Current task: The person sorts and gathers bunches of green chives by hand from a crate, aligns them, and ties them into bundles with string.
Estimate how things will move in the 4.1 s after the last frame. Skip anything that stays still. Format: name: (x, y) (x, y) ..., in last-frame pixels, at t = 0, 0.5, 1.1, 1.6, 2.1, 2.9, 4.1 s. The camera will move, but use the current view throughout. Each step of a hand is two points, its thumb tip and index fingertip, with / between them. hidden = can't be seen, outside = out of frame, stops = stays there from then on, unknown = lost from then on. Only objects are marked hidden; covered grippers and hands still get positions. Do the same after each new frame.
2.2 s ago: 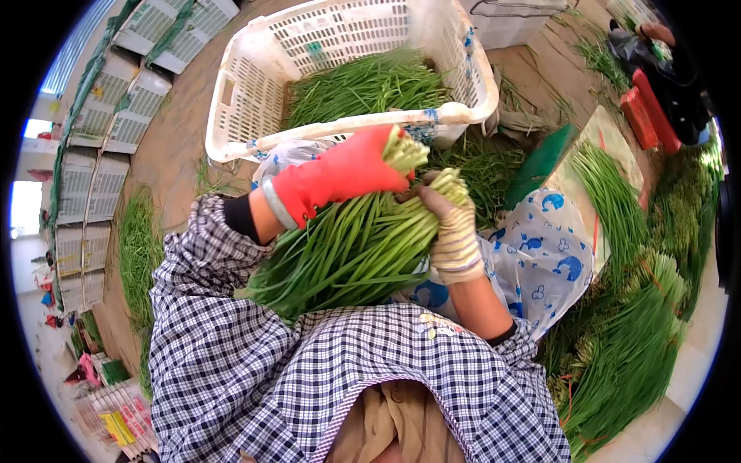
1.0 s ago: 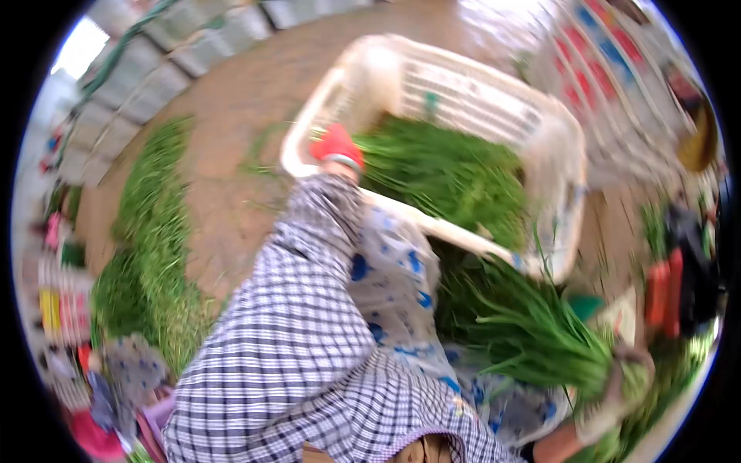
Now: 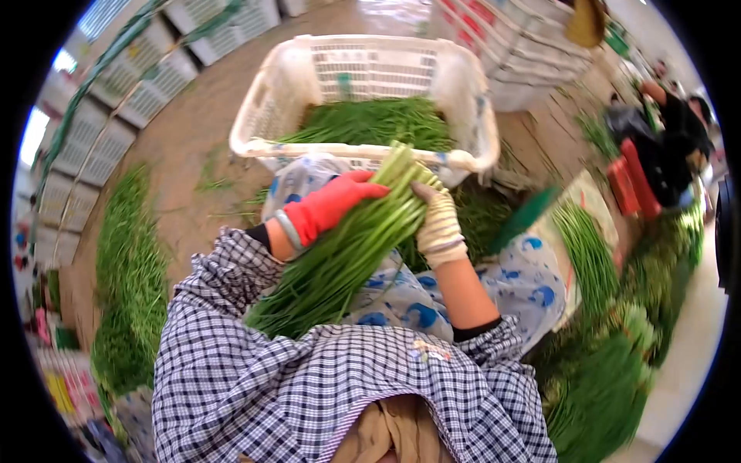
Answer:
bunch of green chives: (345, 245) (357, 243) (483, 182) (340, 184) (378, 266) (378, 254) (376, 240)
left hand: (390, 196)/(398, 191) (405, 190)/(409, 180) (116, 75)/(128, 61) (130, 119)/(160, 88) (411, 237)/(424, 219) (366, 235)/(387, 234) (349, 227)/(374, 212)
right hand: (415, 180)/(404, 170) (421, 180)/(414, 171) (649, 169)/(645, 156) (470, 126)/(414, 92) (449, 236)/(431, 228) (455, 234)/(450, 225) (592, 170)/(594, 142)

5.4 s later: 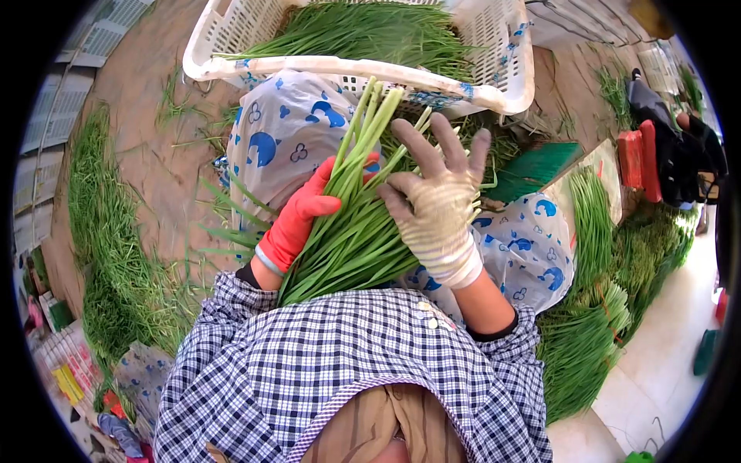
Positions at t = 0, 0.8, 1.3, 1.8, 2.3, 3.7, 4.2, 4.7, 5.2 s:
bunch of green chives: (357, 220) (405, 222) (407, 218) (410, 218) (405, 213) (401, 214) (386, 251) (668, 174) (453, 84)
left hand: (341, 201)/(368, 153) (376, 250)/(395, 179) (383, 251)/(399, 198) (381, 246)/(400, 193) (367, 232)/(385, 187) (366, 234)/(379, 181) (393, 240)/(406, 224) (335, 246)/(364, 208) (427, 222)/(438, 171)
right hand: (385, 195)/(393, 189) (491, 171)/(482, 167) (443, 174)/(438, 158) (471, 158)/(472, 143) (517, 182)/(526, 164) (490, 206)/(453, 165) (476, 182)/(465, 125) unknown

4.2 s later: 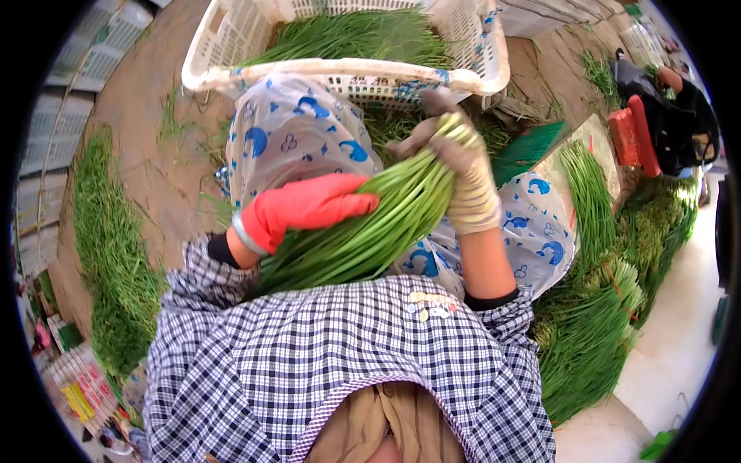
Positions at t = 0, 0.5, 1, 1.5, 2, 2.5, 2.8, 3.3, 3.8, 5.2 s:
bunch of green chives: (370, 220) (644, 111) (414, 58) (390, 94) (384, 104) (384, 106) (385, 110) (381, 117) (380, 115) (388, 107)
left hand: (376, 208)/(392, 198) (320, 217)/(348, 183) (408, 187)/(415, 142) (379, 202)/(389, 181) (363, 174)/(401, 192) (362, 174)/(399, 177) (377, 189)/(390, 174) (372, 184)/(391, 176) (389, 199)/(403, 186) (381, 201)/(404, 188)

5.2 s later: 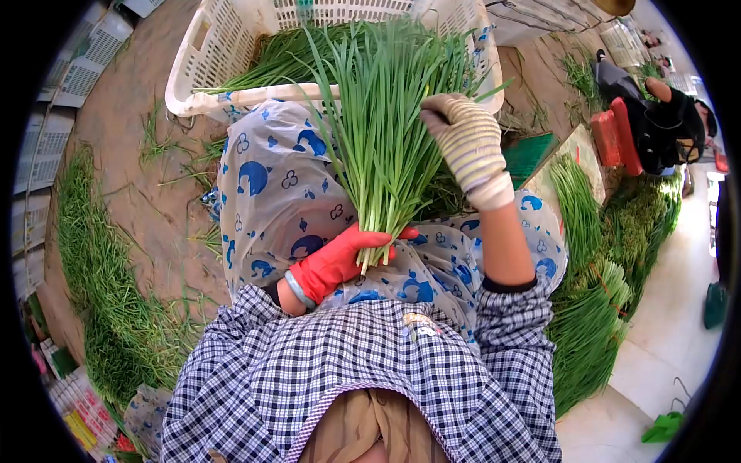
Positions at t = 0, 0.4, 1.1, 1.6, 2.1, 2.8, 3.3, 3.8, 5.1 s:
bunch of green chives: (388, 139) (385, 141) (388, 134) (390, 132) (392, 134) (310, 202) (279, 218) (279, 223) (272, 240)
left hand: (386, 237)/(405, 220) (381, 233)/(407, 221) (381, 227)/(402, 220) (394, 241)/(400, 238) (385, 233)/(409, 239) (232, 334)/(243, 324) (221, 350)/(227, 340) (219, 349)/(224, 339) (130, 284)/(147, 221)
right hand: (418, 121)/(417, 107) (435, 115)/(427, 101) (429, 158)/(428, 156) (474, 98)/(475, 98) (415, 220)/(407, 211) (520, 128)/(510, 115) (471, 152)/(460, 147) (437, 158)/(435, 162) (604, 145)/(625, 124)

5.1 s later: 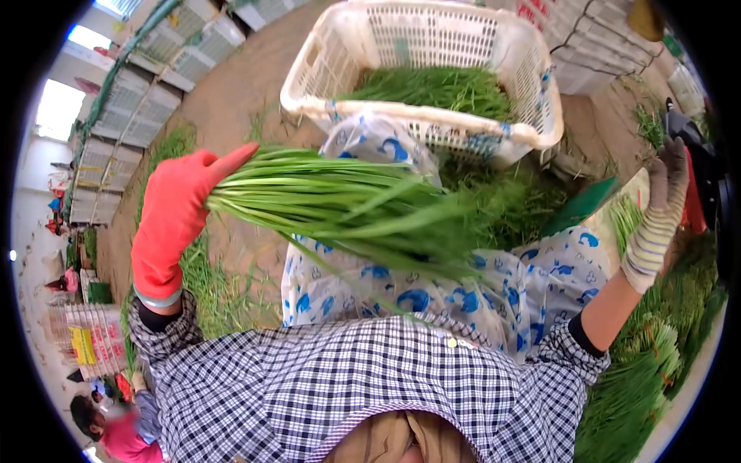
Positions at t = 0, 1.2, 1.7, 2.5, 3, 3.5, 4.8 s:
bunch of green chives: (342, 203) (699, 305) (679, 324) (635, 249) (622, 259) hidden hidden
bunch of green chives: (411, 90) (411, 90) (411, 90) (411, 90) (411, 90) (411, 90) (375, 108)
white plastic crate: (423, 79) (423, 79) (423, 79) (423, 79) (423, 79) (411, 97) (389, 78)
left hand: (214, 198)/(249, 154) (545, 86)/(591, 54) (465, 146)/(487, 113) (359, 99)/(375, 62) (295, 98)/(290, 72) (278, 99)/(267, 82) (281, 97)/(274, 78)
right hand: (648, 160)/(666, 137) (689, 244)/(695, 225) unknown

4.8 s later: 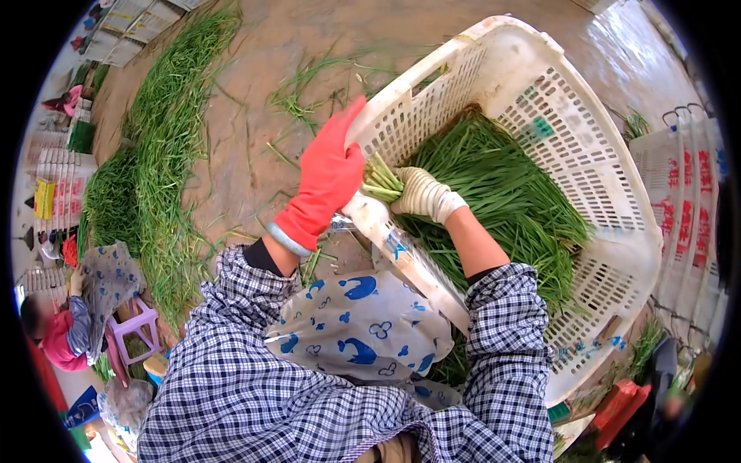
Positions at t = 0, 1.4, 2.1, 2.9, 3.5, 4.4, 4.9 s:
bunch of green chives: (457, 185) (535, 243) (592, 319) (400, 354) (390, 355) (387, 348) (380, 349)
white plastic crate: (504, 203) (536, 225) stops
left hand: (352, 144)/(359, 101) (595, 241)/(595, 233) outside outside/(337, 461) (307, 451)/(347, 426) (315, 435)/(352, 409) (318, 439)/(352, 404)
right hand: (393, 207)/(388, 184) (599, 239)/(603, 227) outside/(609, 458) outside outside outside outside

